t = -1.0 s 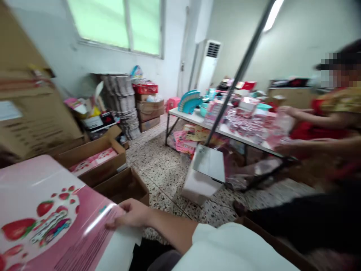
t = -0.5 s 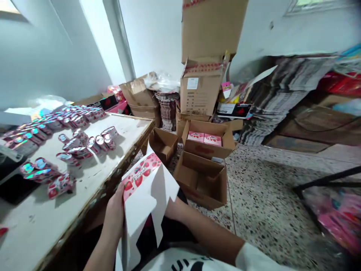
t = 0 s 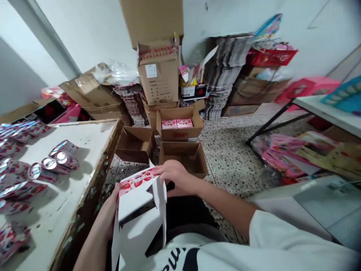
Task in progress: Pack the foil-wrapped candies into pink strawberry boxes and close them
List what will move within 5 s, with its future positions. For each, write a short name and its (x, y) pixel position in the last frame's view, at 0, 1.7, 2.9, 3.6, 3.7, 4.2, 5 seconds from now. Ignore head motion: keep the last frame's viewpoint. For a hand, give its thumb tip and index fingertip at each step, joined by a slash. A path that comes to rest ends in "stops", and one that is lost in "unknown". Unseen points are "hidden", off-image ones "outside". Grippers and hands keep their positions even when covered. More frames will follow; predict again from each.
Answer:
pink strawberry box with white interior: (140, 215) (145, 214) (149, 217) (148, 215) (149, 215) (145, 215) (143, 219)
right hand: (163, 199)/(159, 186) (159, 210)/(150, 192) (153, 209)/(154, 203) (156, 213)/(152, 195) (155, 215)/(151, 196) (152, 214)/(148, 186) (154, 210)/(149, 196)

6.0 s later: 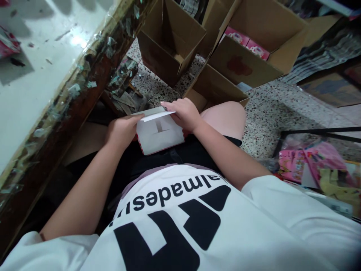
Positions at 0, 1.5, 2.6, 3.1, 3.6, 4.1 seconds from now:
pink strawberry box with white interior: (159, 130) (160, 132) (162, 131) (161, 132) (175, 123) hidden
left hand: (135, 123)/(143, 116) (136, 126)/(140, 127) (152, 129)/(142, 109) (154, 145)/(146, 112) (162, 136)/(147, 95) unknown
right hand: (168, 111)/(159, 105) (180, 122)/(166, 118) (165, 122)/(167, 114) (155, 132)/(153, 112) (170, 111)/(174, 112) unknown

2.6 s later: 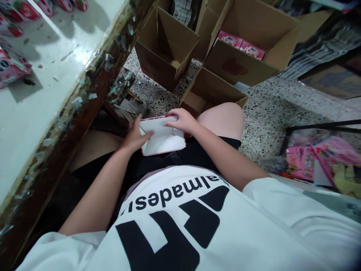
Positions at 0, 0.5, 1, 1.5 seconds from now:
pink strawberry box with white interior: (162, 135) (161, 136) (172, 126) hidden
left hand: (153, 134)/(142, 115) (155, 149)/(145, 117) (161, 140)/(144, 102) unknown
right hand: (164, 126)/(166, 118) (155, 136)/(152, 117) (166, 116)/(171, 116) unknown

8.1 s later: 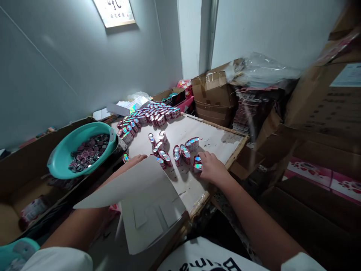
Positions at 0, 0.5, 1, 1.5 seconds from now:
bunch of foil-wrapped candies: hidden (99, 172) (107, 262) (145, 193)
right hand: (197, 173)/(198, 157) (200, 179)/(196, 159) (198, 178)/(195, 161) (197, 181)/(194, 162)

